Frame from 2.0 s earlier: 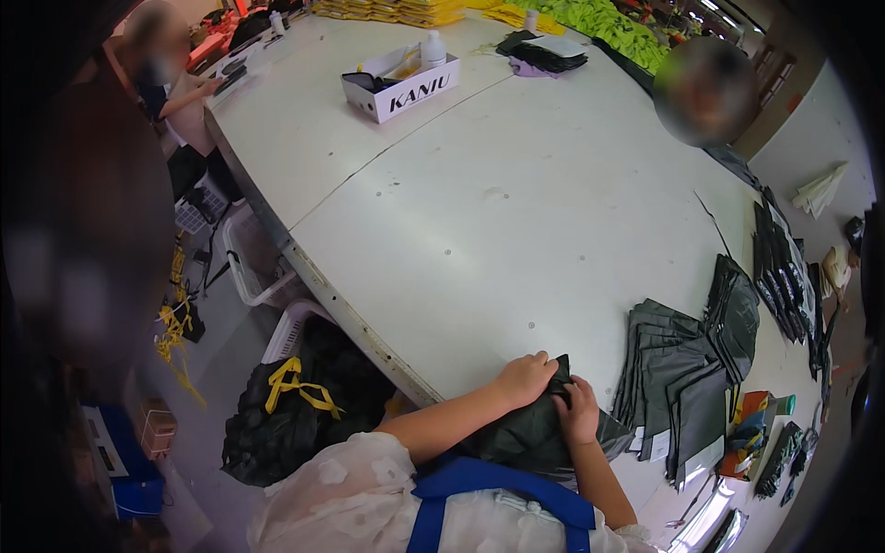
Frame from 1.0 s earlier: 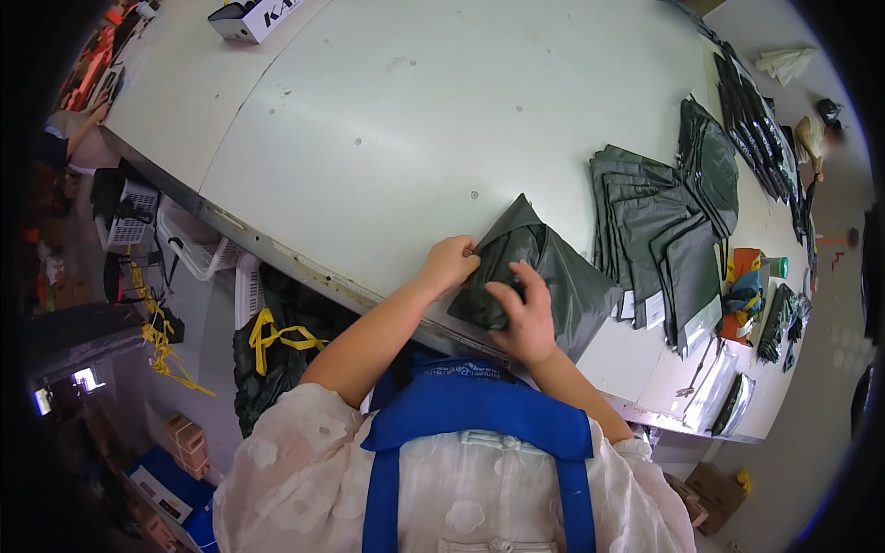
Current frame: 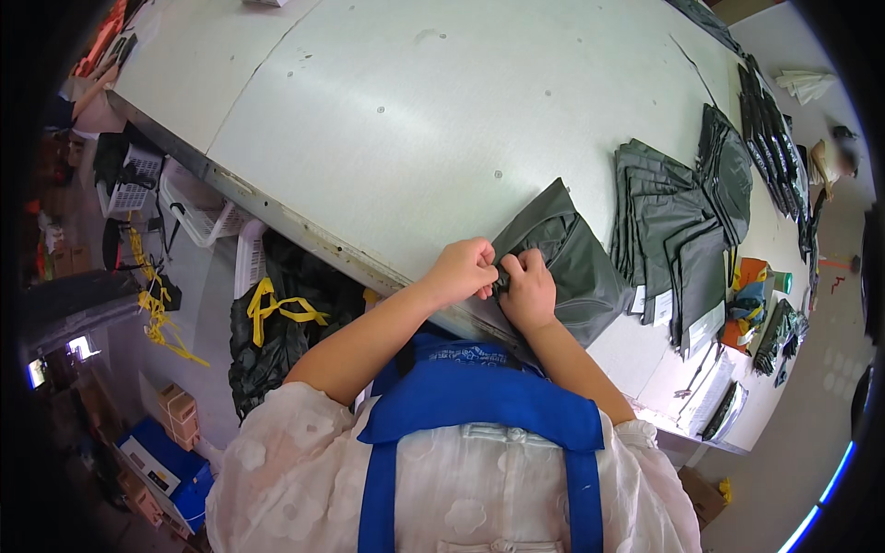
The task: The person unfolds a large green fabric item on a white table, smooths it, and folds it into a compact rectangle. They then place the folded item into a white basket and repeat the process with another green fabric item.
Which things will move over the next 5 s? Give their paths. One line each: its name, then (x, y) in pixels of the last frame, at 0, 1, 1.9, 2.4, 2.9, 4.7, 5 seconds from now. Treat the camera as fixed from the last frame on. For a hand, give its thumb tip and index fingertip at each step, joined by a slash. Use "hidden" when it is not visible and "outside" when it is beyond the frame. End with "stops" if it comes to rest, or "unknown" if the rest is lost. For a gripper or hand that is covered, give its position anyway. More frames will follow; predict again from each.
dark green packaging pouch with folded garment: (556, 265) (554, 266) (560, 275) (558, 280) (560, 273) (547, 298) (549, 296)
left hand: (491, 272)/(490, 267) (488, 281)/(487, 262) (534, 265)/(531, 257) (521, 254)/(521, 245) (498, 301)/(498, 286) (531, 269)/(520, 236) (532, 260)/(520, 237)
right hand: (507, 284)/(507, 264) (492, 291)/(514, 244) (510, 284)/(531, 242) (485, 329)/(482, 322) (513, 294)/(520, 293) (575, 260)/(586, 245) (531, 312)/(540, 294)

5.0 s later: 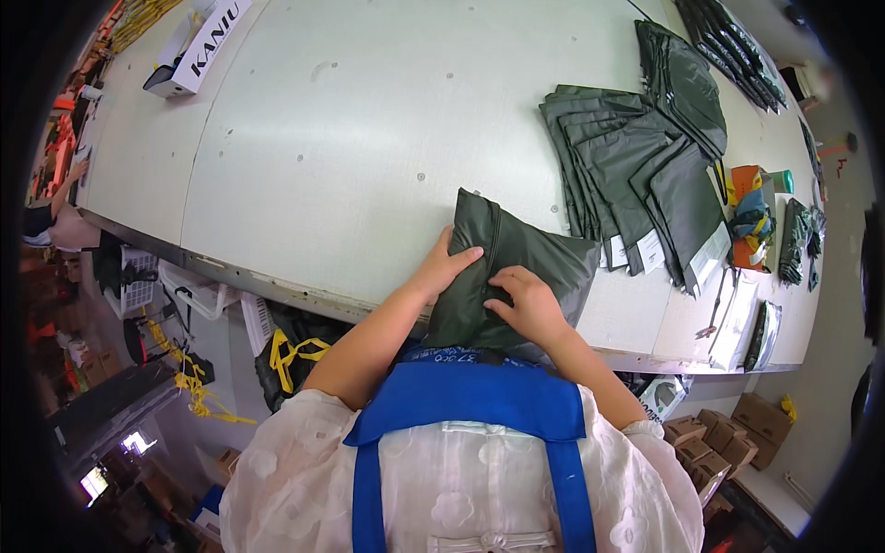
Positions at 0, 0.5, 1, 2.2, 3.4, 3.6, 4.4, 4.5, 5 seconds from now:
dark green packaging pouch with folded garment: (509, 279) (508, 279) (538, 305) (752, 381) hidden hidden hidden hidden hidden
dark green hooded rain jacket: hidden hidden hidden hidden hidden hidden (303, 305) (292, 307) (270, 385)
left hand: (480, 249)/(469, 228) (476, 253)/(470, 230) (523, 277)/(524, 236) (537, 370)/(537, 349) (572, 366)/(571, 351) (513, 365)/(514, 356) (291, 314)/(289, 315) (298, 312)/(293, 315) (314, 449)/(310, 446)
right hand: (491, 302)/(495, 281) (496, 269)/(501, 266) (522, 326)/(558, 295) (749, 415)/(752, 407) (712, 294)/(728, 281) (593, 294)/(596, 270) (360, 308)/(351, 276) unknown

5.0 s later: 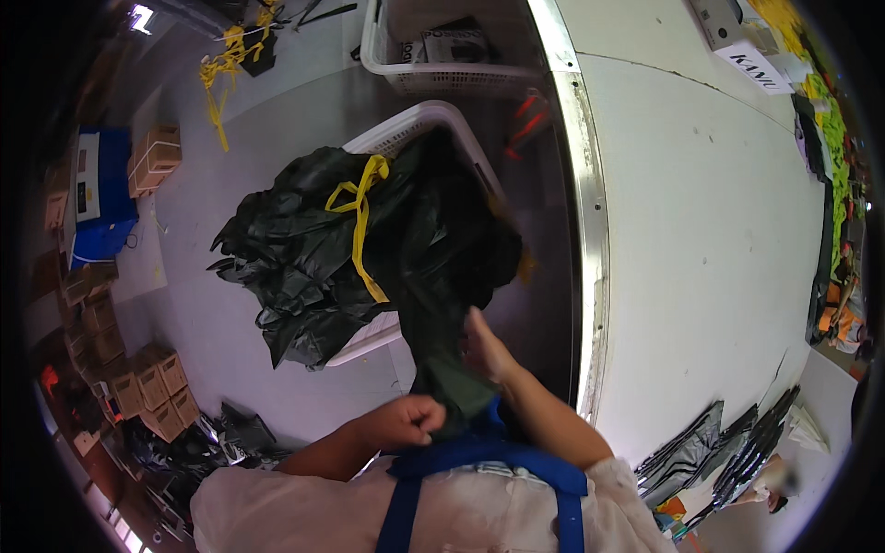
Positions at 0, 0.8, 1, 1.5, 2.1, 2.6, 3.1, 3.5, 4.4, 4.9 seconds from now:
dark green hooded rain jacket: (436, 297) outside hidden (697, 425) (677, 415) (726, 497) (730, 348) (760, 384) (745, 347) (760, 384)
left hand: (426, 444)/(418, 431) (311, 409)/(348, 352) unknown

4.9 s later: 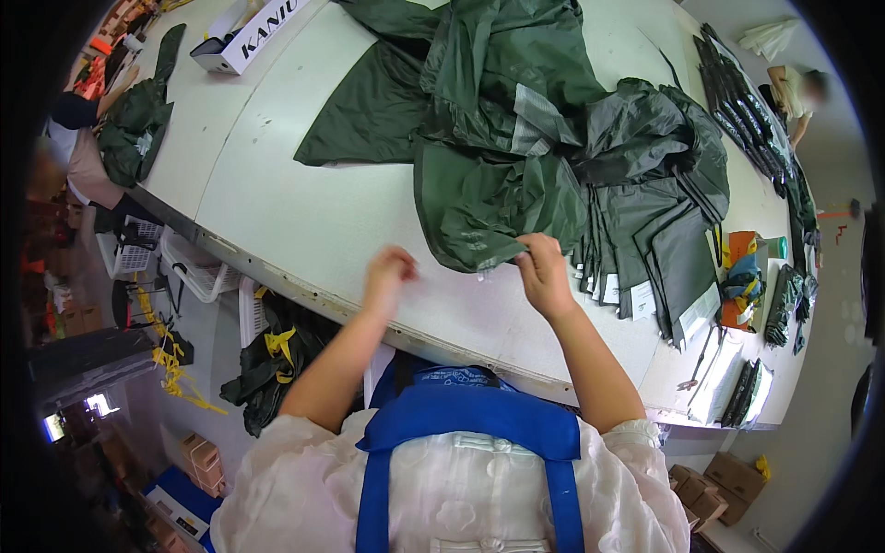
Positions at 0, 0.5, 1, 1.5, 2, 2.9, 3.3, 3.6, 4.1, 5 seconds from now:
dark green hooded rain jacket: (484, 104) (528, 134) (557, 144) (568, 168) (530, 171) (532, 159) (522, 152) (522, 149) (502, 140) (506, 143)
small pink thread snips: (686, 386) (686, 386) (672, 383) (673, 331) (606, 333) (568, 344) (634, 329) (639, 344) stops
left hand: (403, 259)/(410, 258) (464, 275)/(492, 267) (473, 275)/(485, 258) (514, 325)/(537, 298) (531, 339)/(546, 322) (534, 338)/(550, 325) (496, 320)/(514, 306) (481, 336)/(499, 307) (474, 281)/(470, 249) (436, 276)/(456, 251)
right hand: (515, 255)/(516, 245) (509, 354)/(504, 331) (677, 383)/(680, 376) (668, 336)/(678, 321) (566, 321)/(558, 323) (560, 346)/(580, 332) (633, 327)/(645, 326) (564, 282)/(546, 252) (506, 324)/(501, 304) (596, 319)/(594, 311)

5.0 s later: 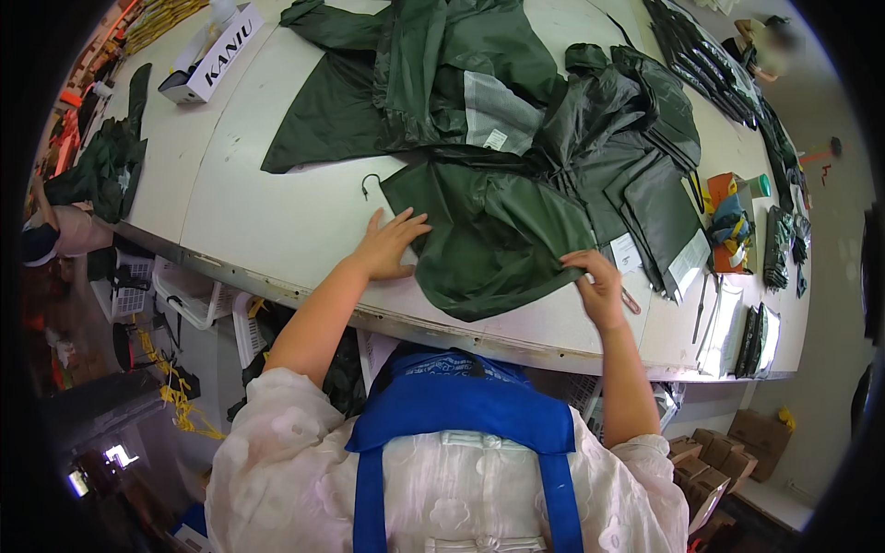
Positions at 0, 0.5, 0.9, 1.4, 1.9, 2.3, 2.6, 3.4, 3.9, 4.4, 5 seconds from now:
dark green hooded rain jacket: (456, 118) (465, 135) (466, 134) (467, 140) (464, 146) (465, 138) stops
small pink thread snips: (629, 300) (629, 300) (629, 300) (629, 300) (629, 300) (629, 300) (629, 300) (629, 300) (616, 293) (512, 221) (601, 269)
left hand: (411, 259)/(427, 232) (408, 248)/(393, 251) (390, 219)/(376, 225) (475, 347)/(482, 338) (486, 358)/(497, 330) (418, 262)/(400, 241) (490, 282)/(486, 260) (482, 232)/(477, 206) (484, 228)/(479, 218) (485, 231)/(480, 224) (478, 226)/(482, 216)
right hand: (575, 274)/(569, 266) (523, 294)/(521, 284) (526, 293)/(531, 287) (572, 306)/(574, 293) (541, 274)/(552, 260) (454, 332)/(456, 294) (511, 307)/(520, 285) (530, 278)/(524, 257) (608, 294)/(610, 280) (509, 235)/(512, 217) (592, 274)/(605, 259)

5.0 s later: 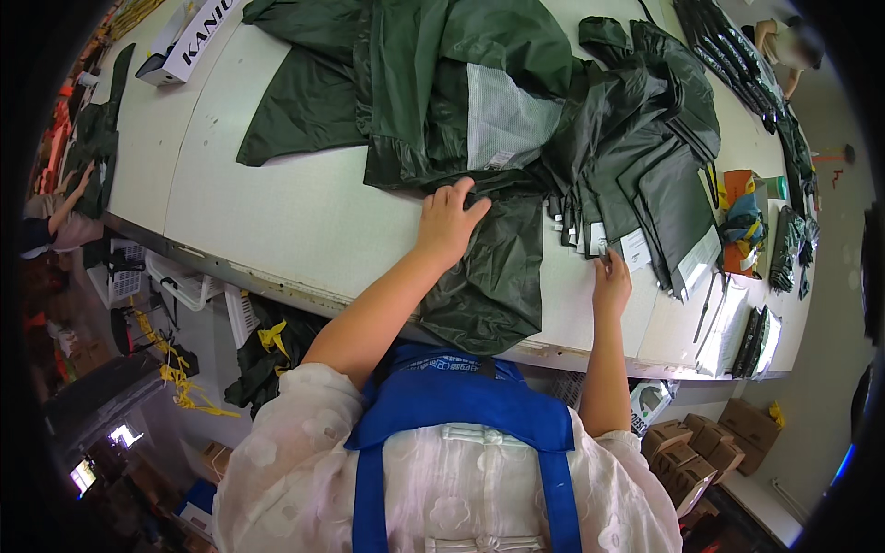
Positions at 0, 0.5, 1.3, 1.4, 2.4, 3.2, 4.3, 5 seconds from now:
dark green hooded rain jacket: (456, 113) (455, 116) (461, 110) (466, 111) (463, 117) (445, 81) (458, 89) (443, 110)
small pink thread snips: (607, 263) (624, 293) stops
left hand: (474, 213)/(479, 202) (468, 281)/(490, 260) (461, 299)/(467, 284) (461, 300)/(466, 288) (481, 272)/(476, 265) (478, 250)/(480, 237) (459, 226)/(473, 210) (440, 246)/(440, 240)
right hand: (597, 265)/(612, 250) (517, 286)/(517, 273) (589, 212)/(602, 197) (597, 228)/(611, 214) (492, 290)/(492, 275) (511, 254)/(517, 237) (541, 246)/(536, 234) (512, 260)/(521, 260)

